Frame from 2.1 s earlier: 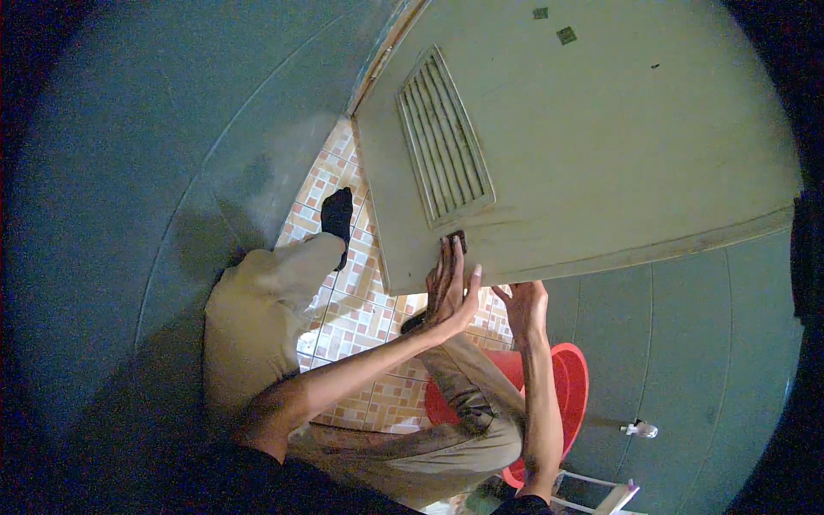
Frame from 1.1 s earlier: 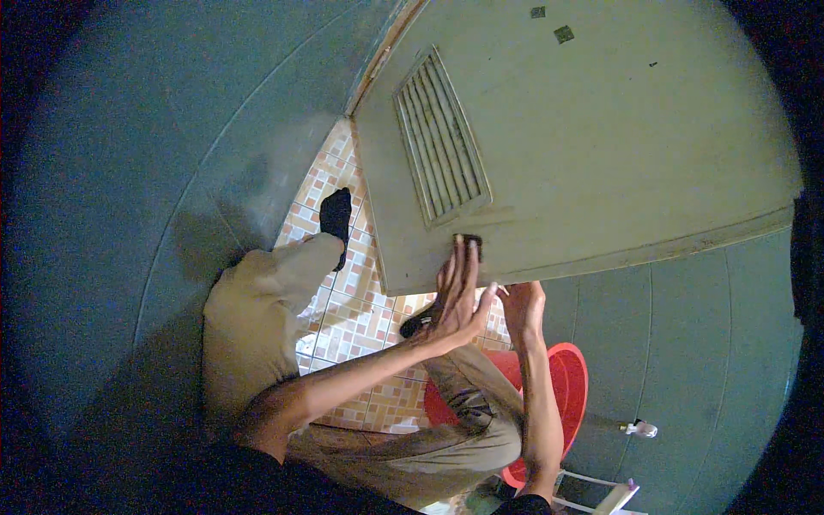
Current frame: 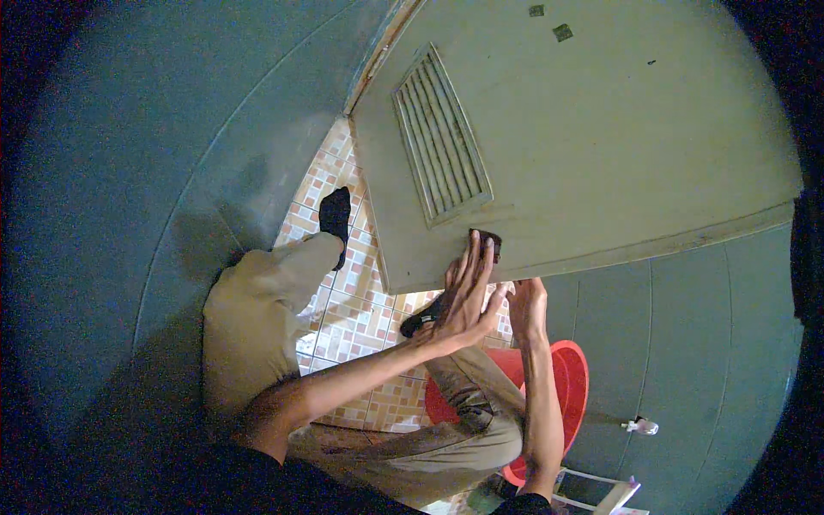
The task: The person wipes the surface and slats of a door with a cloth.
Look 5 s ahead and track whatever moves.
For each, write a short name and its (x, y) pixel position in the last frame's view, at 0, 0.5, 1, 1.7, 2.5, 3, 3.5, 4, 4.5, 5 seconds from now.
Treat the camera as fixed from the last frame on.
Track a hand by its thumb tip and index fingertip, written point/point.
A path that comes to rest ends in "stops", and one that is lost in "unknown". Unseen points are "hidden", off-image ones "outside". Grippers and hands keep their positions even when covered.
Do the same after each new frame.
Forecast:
small dark scouring cloth: (487, 245) (479, 243) (461, 241) (462, 243) (478, 246) (462, 239) (476, 244) (460, 238) (461, 234) (462, 230)
green door with slatted vent: (583, 138) (581, 137) (581, 136) (582, 138) (582, 140) (581, 137) (578, 140) (566, 151) (571, 145) (575, 143)
left hand: (501, 289)/(483, 241) (499, 285)/(479, 239) (489, 276)/(464, 236) (490, 282)/(470, 239) (501, 287)/(478, 241) (487, 273)/(460, 235) (491, 284)/(473, 238) (476, 269)/(456, 234) unknown

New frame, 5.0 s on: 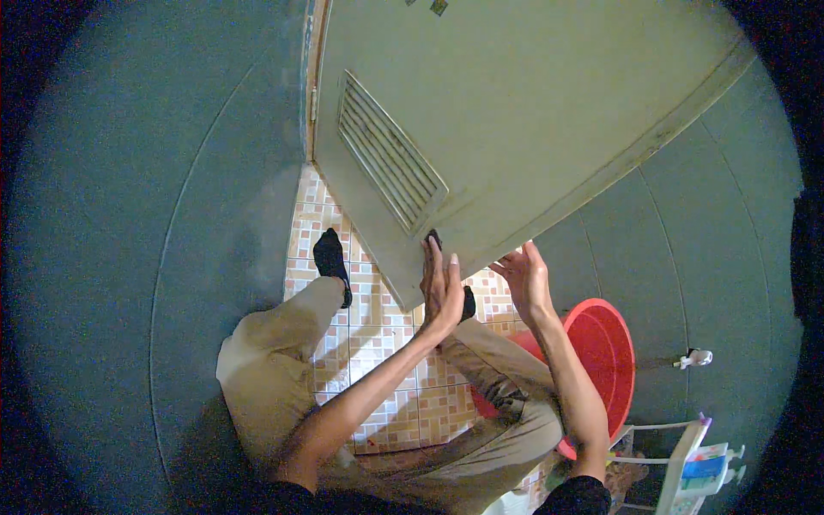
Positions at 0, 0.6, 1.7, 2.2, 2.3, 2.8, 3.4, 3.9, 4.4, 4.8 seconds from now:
small dark scouring cloth: (434, 239) (459, 237) (456, 237) (435, 238) (440, 236) (439, 226) (461, 211) (462, 214) (427, 239) (480, 218)
green door with slatted vent: (510, 112) (512, 110) (515, 106) (513, 107) (515, 107) (514, 106) (520, 106) (519, 98) stops
left hand: (456, 258)/(431, 235) (481, 268)/(452, 233) (482, 267)/(451, 232) (457, 252)/(433, 234) (458, 249)/(435, 233) (463, 249)/(437, 222) (493, 249)/(455, 209) (493, 241)/(456, 208) (456, 249)/(427, 239) (511, 260)/(474, 213)
right hand: (524, 236)/(495, 230) (524, 235)/(496, 231) (538, 222)/(506, 216) (537, 232)/(508, 219) (537, 233)/(511, 218) (538, 237)/(502, 222) (539, 239)/(502, 229) (545, 239)/(512, 227) (546, 236)/(511, 220) (530, 245)/(514, 236)

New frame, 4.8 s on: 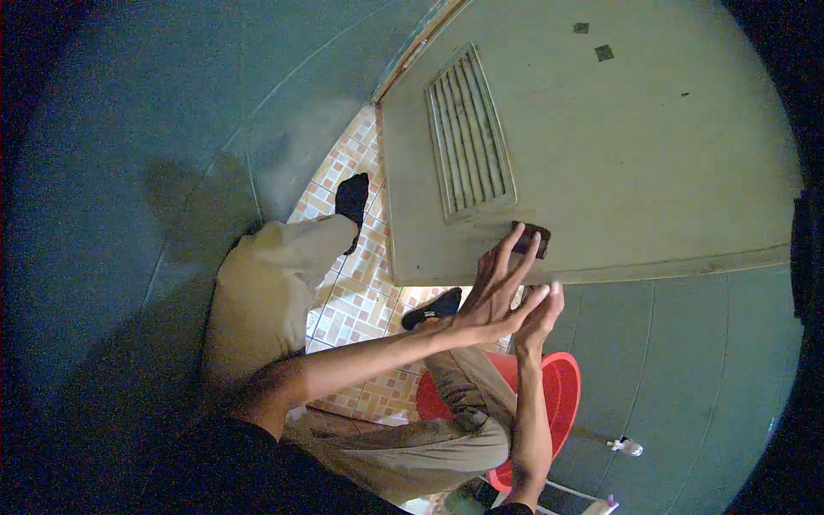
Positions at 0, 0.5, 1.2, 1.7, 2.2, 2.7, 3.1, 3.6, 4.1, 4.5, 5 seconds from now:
small dark scouring cloth: (532, 239) (458, 241) (424, 244) (482, 244) (512, 245) (433, 235) (526, 259) (464, 252) (474, 241) (482, 241) (469, 245)
green door with slatted vent: (609, 154) (608, 157) (595, 145) (602, 159) (609, 161) (600, 151) (608, 155) (614, 167) (607, 158) stops
left hand: (539, 289)/(528, 232) (475, 263)/(451, 237) (440, 258)/(435, 240) (495, 286)/(484, 241) (516, 284)/(498, 235) (460, 252)/(433, 230) (525, 317)/(526, 258) (492, 270)/(460, 246) (493, 282)/(476, 238) (499, 275)/(474, 236) (486, 280)/(470, 239)
right hand: (556, 283)/(543, 268) (540, 273)/(534, 275) (542, 267)/(529, 261) (548, 279)/(534, 276) (556, 282)/(536, 278) (548, 279)/(529, 265) (563, 286)/(539, 268) stops

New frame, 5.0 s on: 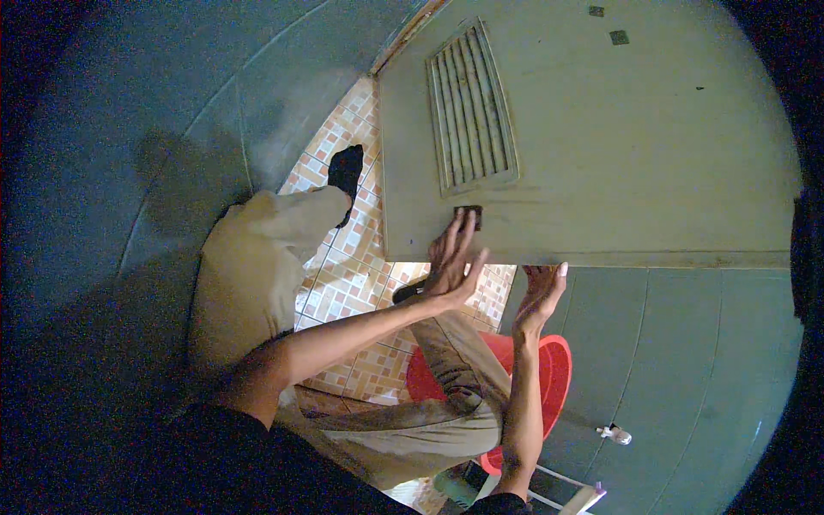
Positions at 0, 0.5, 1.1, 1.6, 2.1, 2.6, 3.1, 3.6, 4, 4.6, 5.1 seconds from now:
small dark scouring cloth: (469, 218) (507, 221) (463, 218) (492, 219) (461, 205) (495, 196) (419, 203) (415, 220) (445, 206) stops
left hand: (486, 255)/(470, 212) (518, 271)/(496, 214) (486, 239)/(455, 213) (503, 278)/(495, 218) (496, 231)/(454, 202) (514, 255)/(498, 194) (438, 212)/(417, 202) (442, 225)/(417, 214) (472, 240)/(445, 199) (466, 240)/(444, 199) (460, 239)/(442, 200)
right hand: (564, 267)/(540, 244) (561, 268)/(541, 242) (567, 273)/(547, 247) (561, 264)/(540, 239) (562, 265)/(542, 239) (551, 269)/(534, 240) (557, 267)/(537, 239) (554, 268)/(531, 243) (553, 266)/(532, 242) (550, 267)/(530, 244) (546, 266)/(535, 249)

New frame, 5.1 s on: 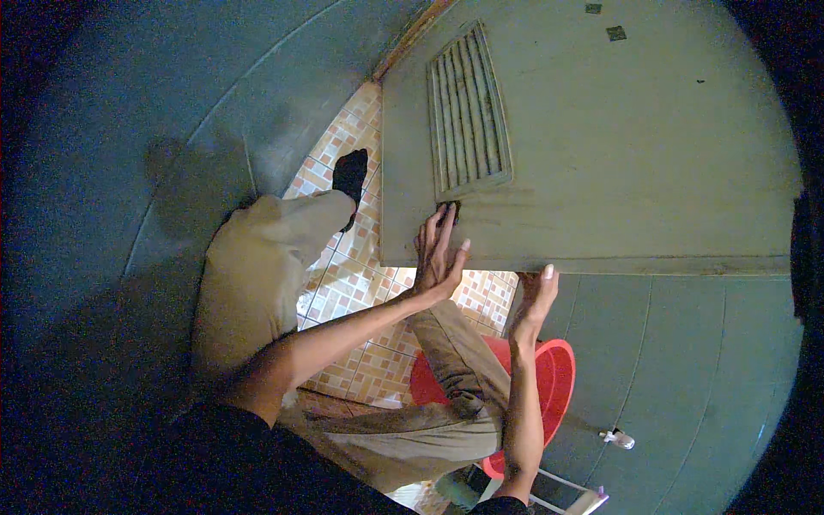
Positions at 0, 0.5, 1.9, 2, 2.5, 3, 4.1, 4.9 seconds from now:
small dark scouring cloth: (449, 214) (445, 217) (439, 235) (437, 233) (437, 235) (437, 228) (436, 215) (459, 211)
left hand: (467, 244)/(450, 205) (455, 251)/(446, 213) (450, 267)/(435, 232) (450, 264)/(434, 231) (448, 262)/(434, 231) (450, 259)/(437, 223) (455, 244)/(435, 208) (474, 243)/(454, 204)

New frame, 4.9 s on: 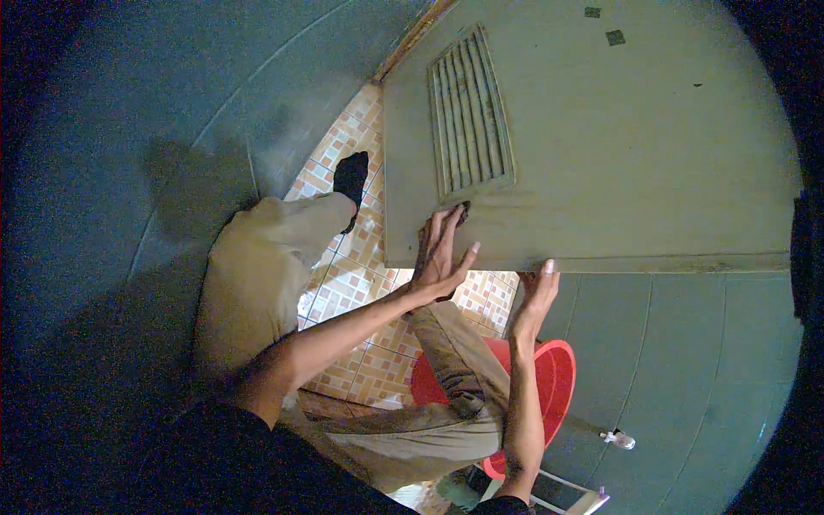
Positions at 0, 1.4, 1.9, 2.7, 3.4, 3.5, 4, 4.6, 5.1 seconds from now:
small dark scouring cloth: (461, 212) (473, 208) (471, 210) (447, 202) (428, 206) (428, 210) (423, 201) (433, 205) (434, 190)
green door with slatted vent: (612, 143) (612, 144) (611, 146) (605, 143) (612, 105) (607, 104) (601, 102) (601, 107) (591, 91)
left hand: (476, 245)/(456, 206) (491, 244)/(470, 201) (487, 242)/(466, 203) (455, 229)/(443, 198) (422, 205)/(420, 196) (418, 206)/(416, 195) (415, 205)/(418, 199) (431, 195)/(428, 191) (437, 206)/(432, 192)
right hand: (551, 264)/(542, 252) (552, 265)/(542, 252) (550, 263)/(543, 249) (509, 244)/(528, 237) (470, 256)/(492, 247) (467, 258)/(488, 251) (460, 263)/(480, 254) (476, 258)/(487, 251) (464, 255)/(474, 256)

